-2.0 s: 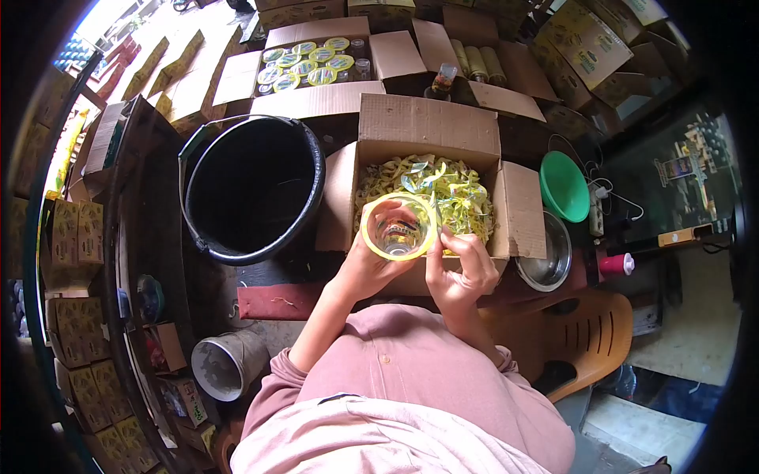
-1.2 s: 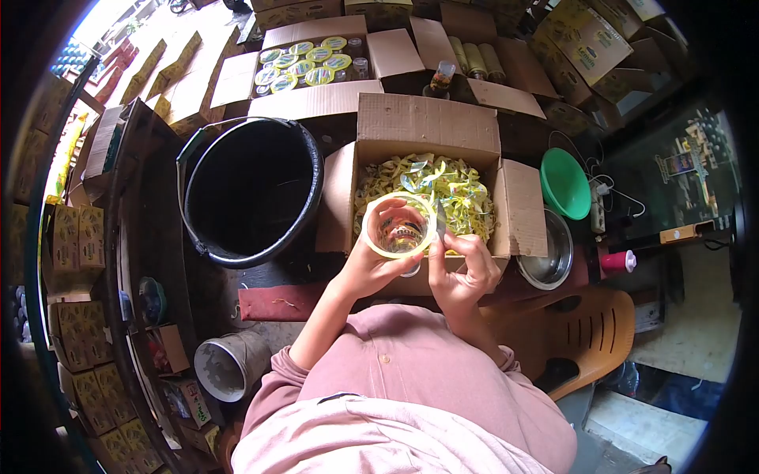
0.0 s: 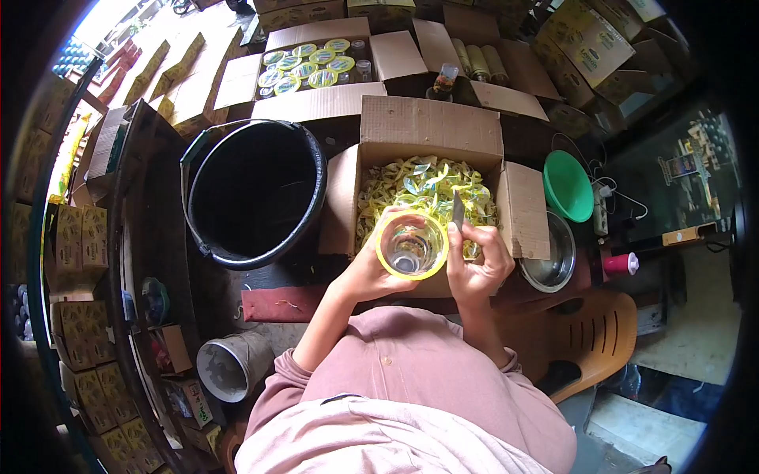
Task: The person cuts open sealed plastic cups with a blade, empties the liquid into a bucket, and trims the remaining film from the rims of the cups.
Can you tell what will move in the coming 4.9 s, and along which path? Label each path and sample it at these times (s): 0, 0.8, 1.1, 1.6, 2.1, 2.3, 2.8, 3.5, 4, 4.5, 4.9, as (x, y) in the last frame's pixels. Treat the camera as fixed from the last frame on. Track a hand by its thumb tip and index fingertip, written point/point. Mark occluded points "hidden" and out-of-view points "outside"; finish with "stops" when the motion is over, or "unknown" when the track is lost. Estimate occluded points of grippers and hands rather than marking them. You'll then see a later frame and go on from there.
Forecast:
clear plastic cup with trimmed yellow rim: (412, 246) (402, 245) (383, 250) (252, 218) (239, 216) (263, 227) (432, 52) (440, 80) (447, 77) stops
flat metal blade: (458, 211) (512, 246) (515, 253) stops
left hand: (420, 279)/(415, 214) (408, 268)/(398, 213) (384, 264)/(376, 216) (228, 221)/(242, 201) (234, 231)/(281, 223) (173, 381)/(242, 347) (114, 471)/(136, 464) (220, 201)/(229, 211) (227, 210)/(220, 203) stops
right hand: (453, 231)/(460, 228) (510, 245)/(524, 237) (510, 250)/(524, 242) (503, 237)/(525, 229) (259, 234)/(248, 203) (275, 236)/(265, 212) (450, 52)/(460, 35) (443, 76)/(444, 61) (369, 72)/(371, 55) (353, 73)/(331, 54) (356, 72)/(335, 53)

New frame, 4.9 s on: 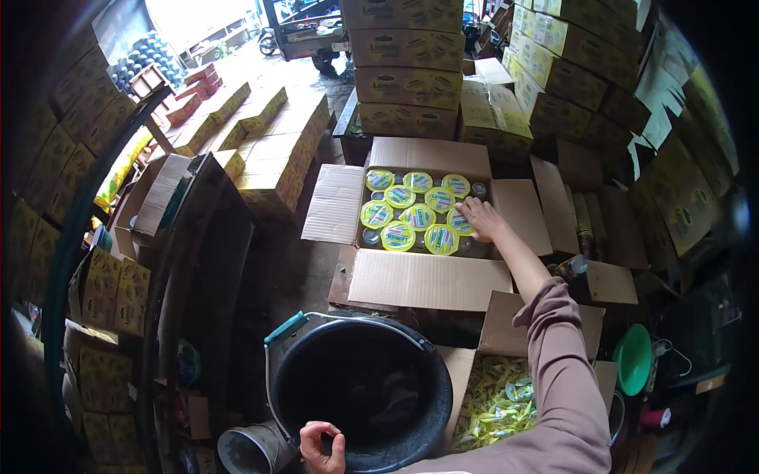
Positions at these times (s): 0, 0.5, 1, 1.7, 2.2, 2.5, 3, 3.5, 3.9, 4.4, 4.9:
flat metal blade: (577, 460) (577, 460) (577, 460) (581, 431) (573, 431) (478, 404) (366, 452) (363, 446) (368, 446) (419, 460) (386, 434)
plastic cup with yellow Lemon film: (461, 220) (512, 210) outside (351, 435) (354, 441) (351, 446) (356, 446) (358, 446) (361, 446) (357, 439) (353, 441)
left hand: (341, 436)/(327, 425) (337, 440)/(320, 436) outside (368, 439)/(358, 421) (374, 450)/(372, 435) (375, 459)/(369, 441) (382, 452)/(363, 430) (384, 453)/(365, 429) (385, 451)/(368, 431) (377, 451)/(362, 423) (377, 444)/(337, 425)
right hand: (475, 232)/(457, 203) (509, 226)/(525, 181) outside (572, 442)/(576, 440) (559, 445)/(570, 435) (468, 442)/(479, 423) outside outside outside outside (403, 472)/(393, 465)

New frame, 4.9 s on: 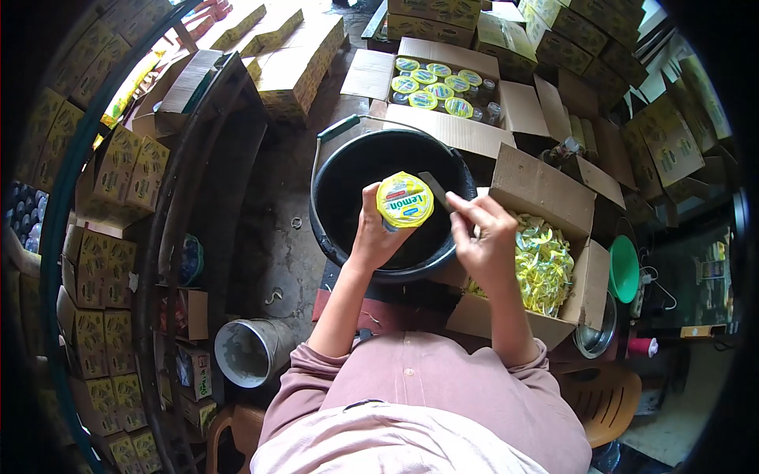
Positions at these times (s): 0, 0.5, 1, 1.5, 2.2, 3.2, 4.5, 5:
flat metal blade: (435, 190) (405, 195) (404, 197) (407, 200) (411, 211) (529, 300) (567, 325) (576, 313)
plastic cup with yellow Lemon film: (403, 203) (400, 202) (401, 202) (402, 203) (405, 205) (389, 217) (380, 189) (380, 161)
left hand: (420, 220)/(389, 186) (420, 218)/(385, 187) (419, 218)/(386, 188) (418, 218)/(387, 188) (423, 224)/(392, 189) (402, 224)/(398, 197) (380, 201)/(399, 184) (377, 181)/(390, 159)
right hand: (457, 216)/(451, 198) (425, 223)/(420, 206) (424, 229)/(418, 209) (428, 231)/(418, 212) (434, 236)/(423, 219) (529, 312)/(532, 294) (559, 332)/(564, 318) (568, 321)/(574, 307)

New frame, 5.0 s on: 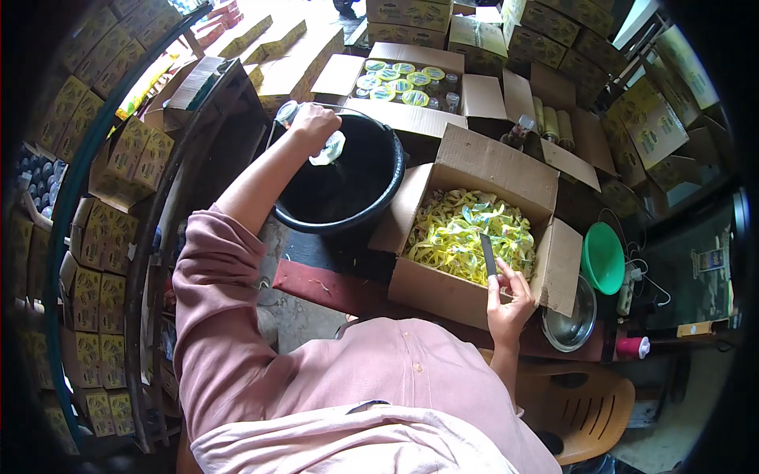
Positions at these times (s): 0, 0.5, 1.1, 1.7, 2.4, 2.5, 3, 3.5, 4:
flat metal blade: (489, 257) (495, 239) (519, 241) (514, 256) (511, 256) (512, 257) (513, 227) (488, 194) (487, 193)
plastic cup with yellow Lemon film: (312, 133) (319, 195) (318, 198) (319, 207) (322, 202) (321, 205) (416, 174) (452, 193) (457, 196)
left hand: (309, 149)/(321, 131) (329, 207)/(311, 192) (327, 215)/(302, 207) (328, 219)/(308, 210) (318, 218)/(302, 208) (320, 215)/(306, 202) (426, 202)/(419, 156) (448, 219)/(447, 168) (454, 225)/(450, 171)
right hand: (496, 278)/(501, 260) (503, 263)/(506, 244) (511, 260)/(518, 244) (508, 269)/(517, 253) (505, 270)/(514, 255) (509, 268)/(516, 256) (512, 234)/(522, 220) (511, 210)/(505, 197) (508, 211)/(506, 192)

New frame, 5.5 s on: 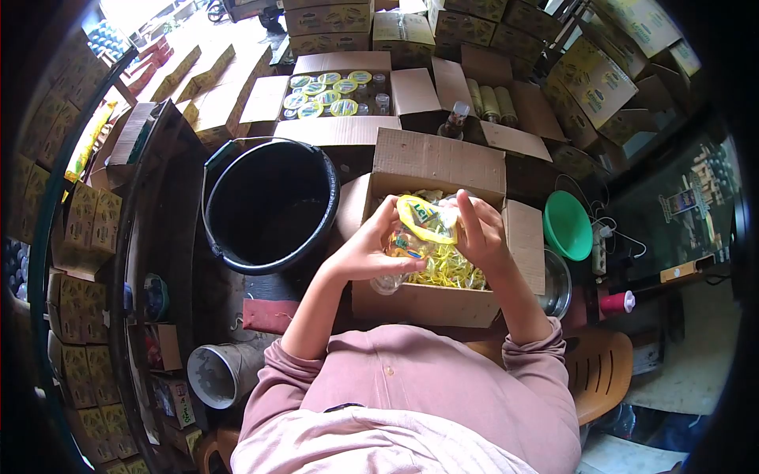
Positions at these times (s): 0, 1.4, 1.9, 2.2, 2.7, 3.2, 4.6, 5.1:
flat metal blade: (445, 211) (443, 220) (446, 223) (449, 222) (454, 221) (451, 219) (459, 219) (444, 217)
plastic cup with yellow Lemon film: (409, 241) (416, 258) (416, 262) (423, 229) (420, 262) (417, 280) (393, 216) (394, 203)
left hand: (423, 265)/(420, 204) (423, 285)/(436, 254) (415, 281)/(443, 261) (424, 256)/(423, 210) (429, 288)/(442, 253) (402, 284)/(454, 290) (414, 242)/(383, 189) (411, 226)/(381, 182)
right hand: (453, 214)/(457, 186) (449, 229)/(453, 203) (446, 229)/(455, 199) (459, 219)/(459, 190) (452, 237)/(454, 210) (445, 244)/(448, 224) (451, 230)/(458, 219) (436, 235)/(446, 220)

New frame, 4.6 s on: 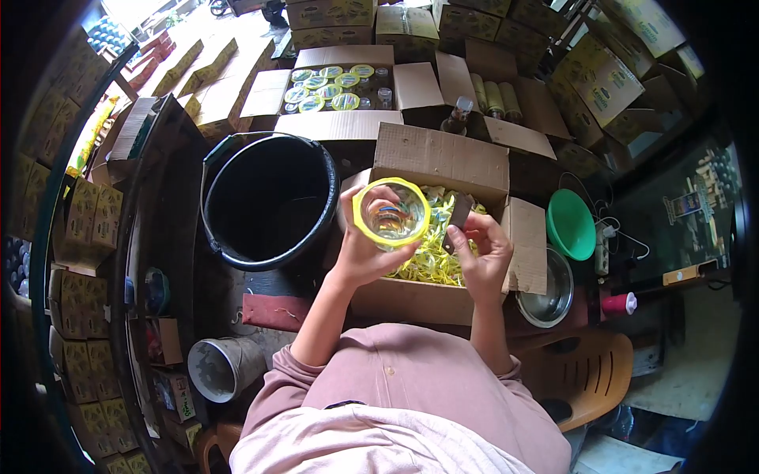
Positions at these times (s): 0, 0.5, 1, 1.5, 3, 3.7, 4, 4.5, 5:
flat metal blade: (459, 218) (443, 216) (437, 206) (439, 193) (451, 198) (457, 199) (456, 203) (460, 214) (456, 222)
plastic cup with yellow Lemon film: (391, 214) (393, 201) (395, 200) (399, 200) (410, 214) (415, 220) (420, 229) (414, 222) (412, 221)
left hand: (413, 241)/(381, 187) (410, 225)/(379, 179) (422, 222)/(384, 178) (421, 223)/(383, 180) (430, 242)/(396, 191) (431, 253)/(404, 195) (432, 263)/(413, 201) (432, 256)/(417, 197) (432, 255)/(416, 197)
right hand: (451, 230)/(458, 218) (435, 235)/(446, 219) (431, 223)/(438, 206) (436, 214)/(441, 193) (447, 220)/(453, 199) (452, 222)/(457, 203) (454, 225)/(458, 204) (454, 232)/(463, 214) (449, 241)/(461, 220)

